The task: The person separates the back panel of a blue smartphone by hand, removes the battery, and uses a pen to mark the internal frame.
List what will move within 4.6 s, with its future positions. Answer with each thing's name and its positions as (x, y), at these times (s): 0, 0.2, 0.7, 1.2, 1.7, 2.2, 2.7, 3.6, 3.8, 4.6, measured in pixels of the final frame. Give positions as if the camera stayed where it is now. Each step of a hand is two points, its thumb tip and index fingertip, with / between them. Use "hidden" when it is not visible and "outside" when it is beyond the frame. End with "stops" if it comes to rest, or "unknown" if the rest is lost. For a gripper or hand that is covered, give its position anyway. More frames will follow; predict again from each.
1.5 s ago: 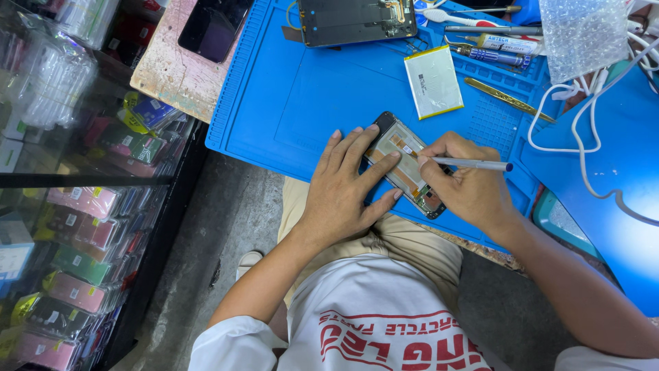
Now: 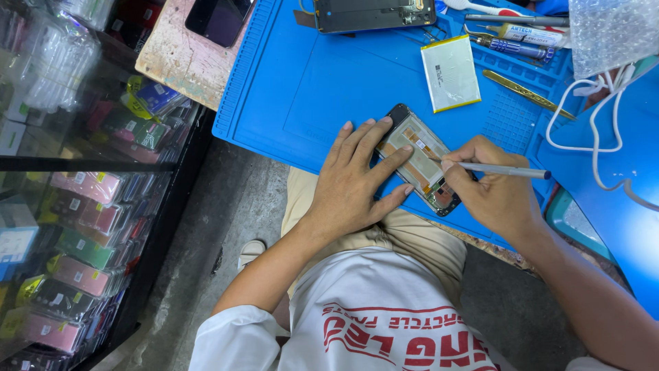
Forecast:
silver pen with blue end: (489, 169) (493, 171) (499, 177) (502, 171) (473, 140) (466, 130) (459, 131) (477, 130) (477, 139) (481, 141)
right hand: (446, 162)/(450, 162) (448, 165)/(452, 167) (453, 170)/(457, 171) (457, 178)/(465, 177) (431, 141)/(435, 137) (426, 133)/(428, 126) (422, 134)/(432, 130) (433, 138)/(438, 137) (434, 140)/(439, 140) (438, 144)/(445, 144)

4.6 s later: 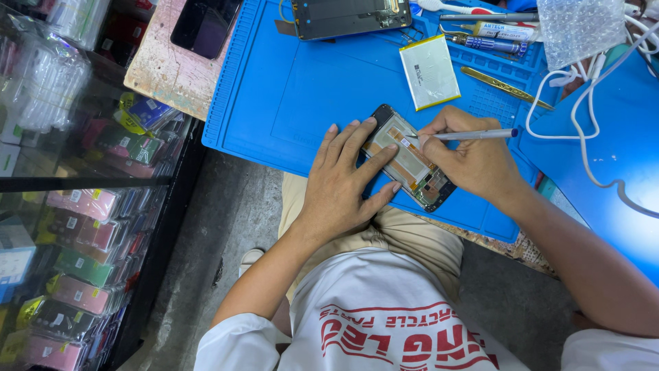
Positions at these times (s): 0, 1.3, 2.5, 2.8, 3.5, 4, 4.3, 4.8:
silver pen with blue end: (463, 135) (470, 162) (479, 168) (477, 158) (500, 116) (481, 116) stops
opened smartphone with exposed internal frame: (407, 158) (406, 158) (404, 159) (405, 157) (409, 160) (407, 171) (409, 175) (455, 27)
left hand: (397, 188)/(395, 149) (396, 187)/(393, 149) (394, 188)/(391, 149) (393, 186)/(390, 148) (390, 169)/(351, 117) (381, 166)/(354, 139) (384, 171)/(361, 147) outside/(457, 8)
right hand: (423, 140)/(430, 140) (431, 157)/(435, 155) (439, 166)/(446, 165) (440, 166)/(446, 161) (499, 107)/(491, 75) (400, 220)/(427, 147) (401, 219)/(429, 141) (460, 83)/(503, 17)

